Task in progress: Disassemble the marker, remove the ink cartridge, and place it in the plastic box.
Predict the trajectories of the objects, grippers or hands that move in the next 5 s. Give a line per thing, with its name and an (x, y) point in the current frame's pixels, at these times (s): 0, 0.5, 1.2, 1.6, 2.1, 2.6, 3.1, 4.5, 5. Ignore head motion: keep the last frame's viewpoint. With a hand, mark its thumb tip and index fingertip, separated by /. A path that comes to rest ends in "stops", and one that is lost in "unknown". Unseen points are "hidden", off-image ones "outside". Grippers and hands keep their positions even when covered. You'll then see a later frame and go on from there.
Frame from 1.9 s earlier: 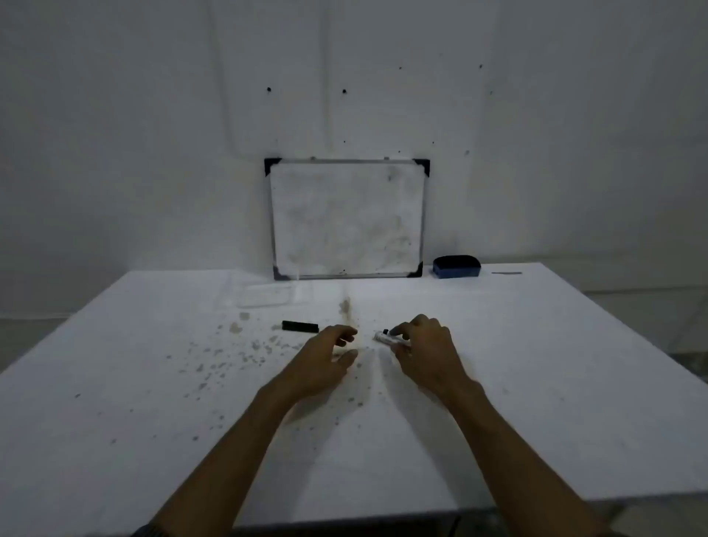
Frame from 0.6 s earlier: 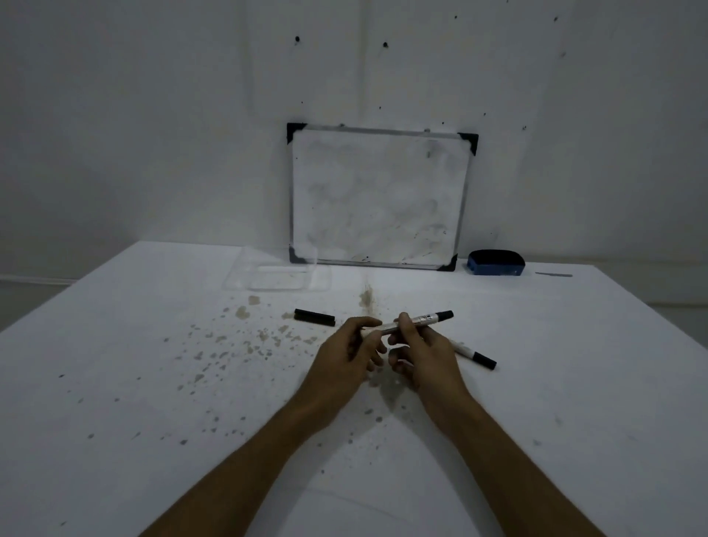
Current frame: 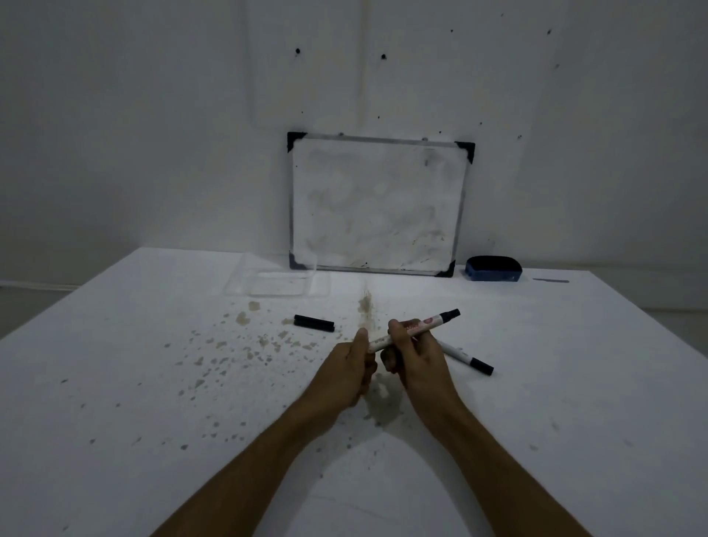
white marker with red label: (414, 330) (414, 334) (457, 331) (441, 334) (437, 325) (401, 338) (418, 327) hidden hidden
small white marker end plug: hidden hidden (338, 330) (354, 341) hidden hidden hidden hidden (347, 349)
black ink cartridge: hidden hidden (406, 325) (388, 332) (365, 343) (340, 354) (359, 342) (350, 344) (278, 264)
left hand: (364, 326)/(370, 367) (376, 340)/(376, 351) (331, 313)/(338, 341) (358, 339)/(349, 339) (359, 325)/(388, 334) (344, 326)/(381, 337) (366, 333)/(382, 346) (340, 311)/(345, 338) (259, 318)/(222, 300)
right hand: (390, 322)/(386, 345) (383, 323)/(374, 350) (426, 316)/(412, 333) (420, 316)/(412, 333) (415, 319)/(407, 327) (367, 341)/(375, 351) (390, 324)/(391, 328) (363, 347)/(365, 344) (291, 267)/(295, 267)

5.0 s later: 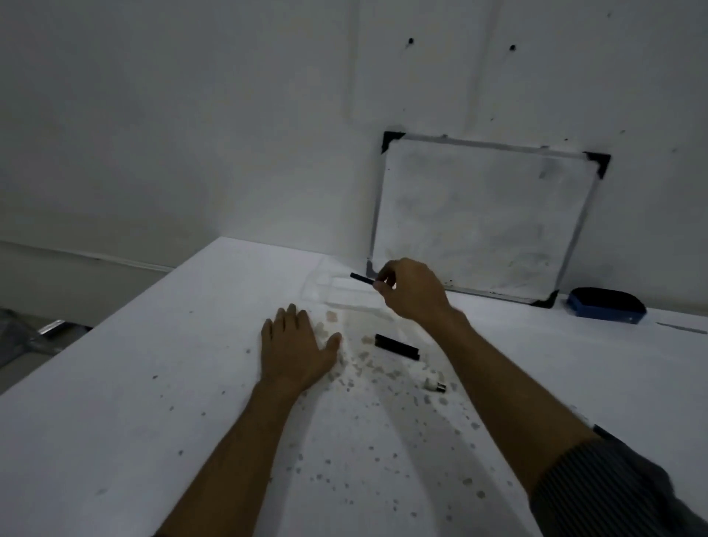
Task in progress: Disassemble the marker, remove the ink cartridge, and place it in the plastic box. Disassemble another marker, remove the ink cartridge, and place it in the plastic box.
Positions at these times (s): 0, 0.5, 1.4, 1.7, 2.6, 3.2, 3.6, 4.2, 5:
white marker with red label: hidden hidden (494, 392) (452, 408) (359, 329) (369, 339) (415, 359) (430, 369) (413, 347)
black ink cartridge: (364, 279) (347, 289) stops
black ink cartridge: (396, 350) (396, 350) (396, 350) (396, 350) (396, 350) (410, 333) (482, 348) (467, 356) hidden
left hand: (337, 333)/(299, 307) (335, 333)/(300, 308) (413, 384)/(394, 358) (431, 403)/(432, 378) (362, 334)/(360, 316) (373, 336)/(376, 330) (421, 355)/(422, 346) (430, 366)/(433, 355) (414, 344)/(421, 346)
right hand: (377, 283)/(380, 283) (353, 281)/(362, 278) (491, 394)/(496, 390) (460, 408)/(450, 397) (428, 352)/(427, 349) (422, 342)/(425, 343) (508, 346)/(493, 338) (488, 345)/(485, 344) (433, 382)/(427, 362)

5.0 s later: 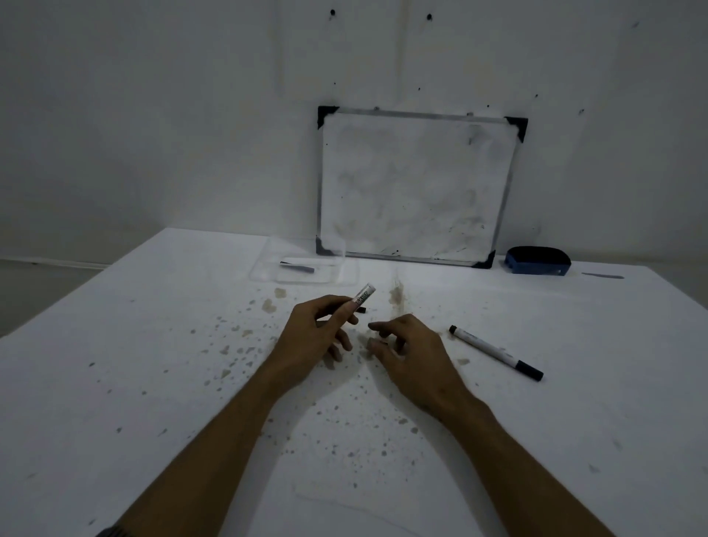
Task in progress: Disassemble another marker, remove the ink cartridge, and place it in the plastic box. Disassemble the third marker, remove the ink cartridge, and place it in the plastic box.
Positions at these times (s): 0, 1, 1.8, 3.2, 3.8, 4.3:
white marker with red label: (350, 306) (377, 326) (371, 325) (495, 288) (496, 297) (496, 297)
white marker with black cap: (496, 352) (496, 352) (496, 352) (496, 352) (490, 343) (409, 327)
left hand: (352, 303)/(360, 306) (378, 328)/(385, 313) (361, 318)/(366, 342) (437, 330)/(423, 309) (433, 332)/(424, 309) (377, 309)/(383, 311)
right hand: (373, 337)/(369, 321) (409, 308)/(400, 305) (399, 313)/(390, 310) (496, 298)/(505, 307) (485, 345)/(493, 337) (423, 321)/(421, 315)

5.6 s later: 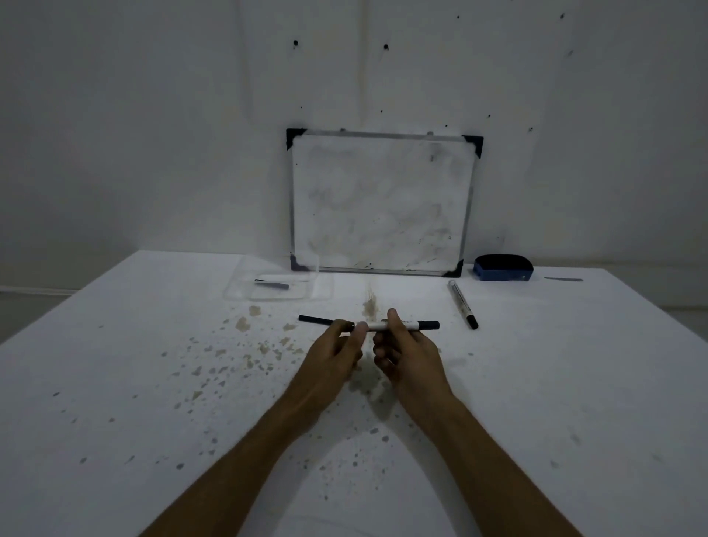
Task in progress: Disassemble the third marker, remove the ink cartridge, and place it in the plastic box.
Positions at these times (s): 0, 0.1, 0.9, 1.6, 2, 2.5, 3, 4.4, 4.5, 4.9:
white marker with black cap: (389, 326) (386, 325) (371, 348) (378, 369) (375, 355) (364, 364) (369, 360) (351, 339) (358, 341) (364, 320)
small black marker end cap: (348, 327) (340, 316) hidden hidden hidden hidden hidden (383, 354) stops
left hand: (361, 322)/(368, 342) (353, 316)/(365, 323) (368, 345)/(378, 348) (377, 356)/(382, 380) (375, 357)/(381, 339) (371, 361)/(378, 351) (378, 357)/(381, 341) (353, 334)/(359, 336) (359, 336)/(358, 340) (354, 318)/(340, 315)
right hand: (387, 314)/(374, 328) (382, 317)/(370, 324) (387, 321)/(378, 360) (394, 333)/(394, 369) (391, 319)/(386, 359) (376, 323)/(391, 374) (398, 333)/(401, 367) (382, 348)/(382, 338) (385, 336)/(380, 320) (408, 317)/(402, 315)

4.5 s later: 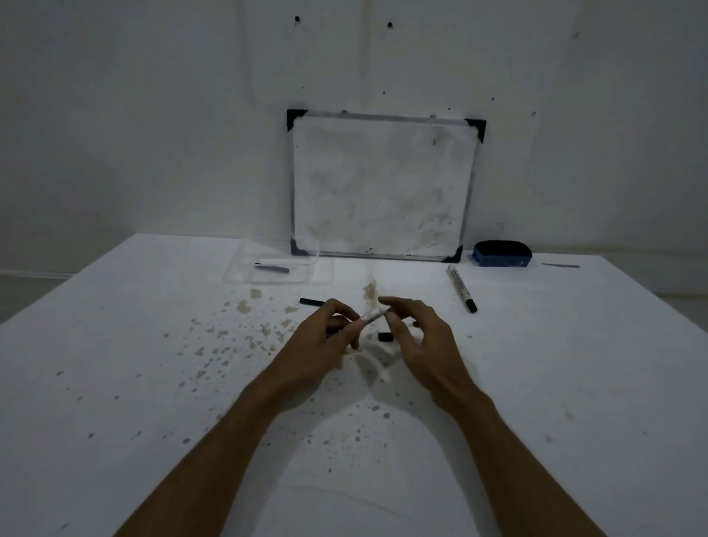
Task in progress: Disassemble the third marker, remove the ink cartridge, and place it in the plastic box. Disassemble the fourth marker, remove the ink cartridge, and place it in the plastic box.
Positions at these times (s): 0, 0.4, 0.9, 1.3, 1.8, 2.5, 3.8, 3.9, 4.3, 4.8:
white marker with black cap: (361, 321) (366, 302) (361, 305) (375, 318) (328, 299) (328, 289) (324, 347) (324, 347) (324, 347) (321, 336)
black ink cartridge: hidden hidden hidden hidden (378, 305) (388, 299) (269, 250) (268, 258) (272, 263) (272, 263)
left hand: (361, 317)/(360, 321) (357, 299)/(342, 297) (377, 306)/(387, 312) (393, 322)/(396, 327) (340, 291)/(354, 304) (331, 299)/(334, 322) (263, 306)/(240, 294) (263, 307)/(241, 295) (272, 302)/(248, 292) (285, 298)/(289, 307)
right hand: (387, 317)/(382, 302) (410, 299)/(404, 297) (437, 285)/(389, 282) (416, 297)/(374, 294) (388, 302)/(373, 304) (409, 304)/(405, 299) (279, 252)/(287, 250) (284, 262)/(290, 257) (289, 245)/(291, 246) (338, 335)/(328, 326)

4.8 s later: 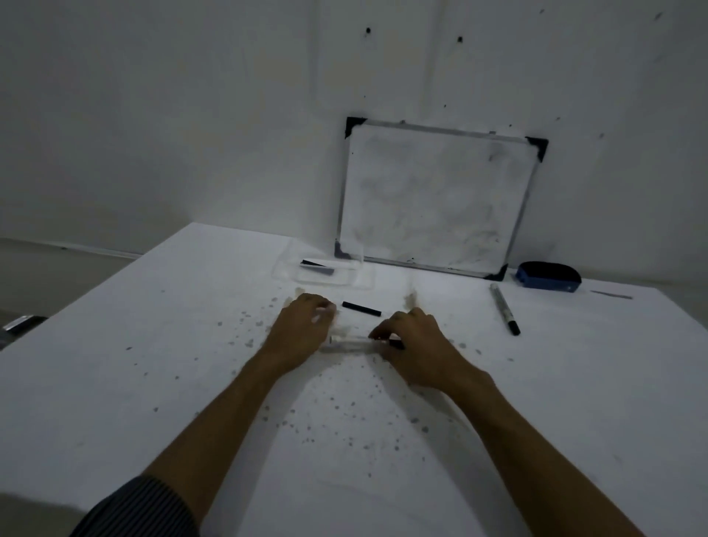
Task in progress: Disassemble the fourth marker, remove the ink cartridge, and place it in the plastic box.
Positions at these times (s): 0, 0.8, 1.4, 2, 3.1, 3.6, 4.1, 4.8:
white marker with black cap: (365, 343) (338, 298) (353, 294) (390, 327) (389, 315) (392, 324) (398, 331) (395, 332)
small black marker end cap: (425, 349) (425, 349) (425, 349) (425, 349) (425, 349) (425, 337) (426, 324) (419, 323)
black ink cartridge: (362, 309) (362, 309) (409, 316) (433, 311) hidden hidden hidden hidden
left hand: (332, 302)/(333, 310) (337, 290)/(348, 298) (356, 284)/(364, 295) (395, 323)/(401, 310) (386, 314)/(394, 304) (391, 320)/(400, 312) (402, 329)/(410, 319) (396, 325)/(409, 326)
right hand: (380, 343)/(370, 333) (381, 310)/(390, 296) (427, 314)/(427, 309) (450, 312)/(444, 312) (433, 315)/(427, 299) (436, 322)/(429, 310) (437, 316)/(425, 314) (427, 323)/(421, 312)

